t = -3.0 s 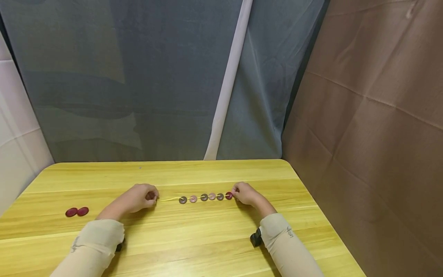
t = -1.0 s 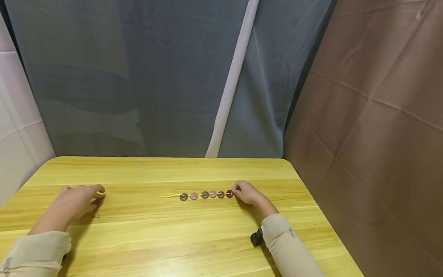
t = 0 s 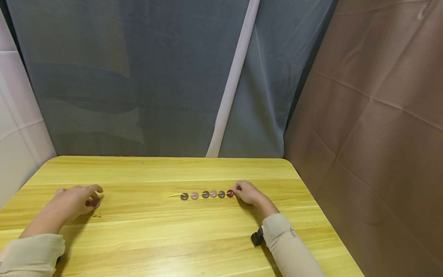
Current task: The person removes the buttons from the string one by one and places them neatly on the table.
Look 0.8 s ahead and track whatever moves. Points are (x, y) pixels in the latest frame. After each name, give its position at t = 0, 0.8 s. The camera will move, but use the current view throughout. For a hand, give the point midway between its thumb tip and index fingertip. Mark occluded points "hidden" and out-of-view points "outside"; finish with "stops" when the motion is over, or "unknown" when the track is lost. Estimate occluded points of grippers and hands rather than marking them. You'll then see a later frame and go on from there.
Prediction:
left hand: (90, 200) (123, 193)

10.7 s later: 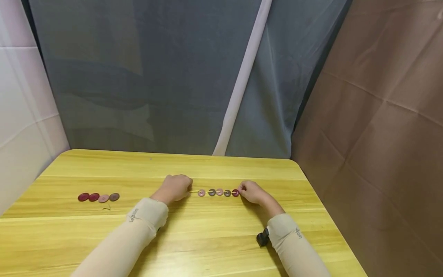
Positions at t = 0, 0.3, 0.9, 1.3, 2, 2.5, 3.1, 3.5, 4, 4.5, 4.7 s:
left hand: (181, 192) (181, 189) (181, 189) (183, 190) (182, 190) (182, 190) (182, 191) (182, 191) (194, 195) (191, 192) (189, 192)
right hand: (230, 191) (230, 191) (230, 192) (229, 190) (202, 191) (197, 192) stops

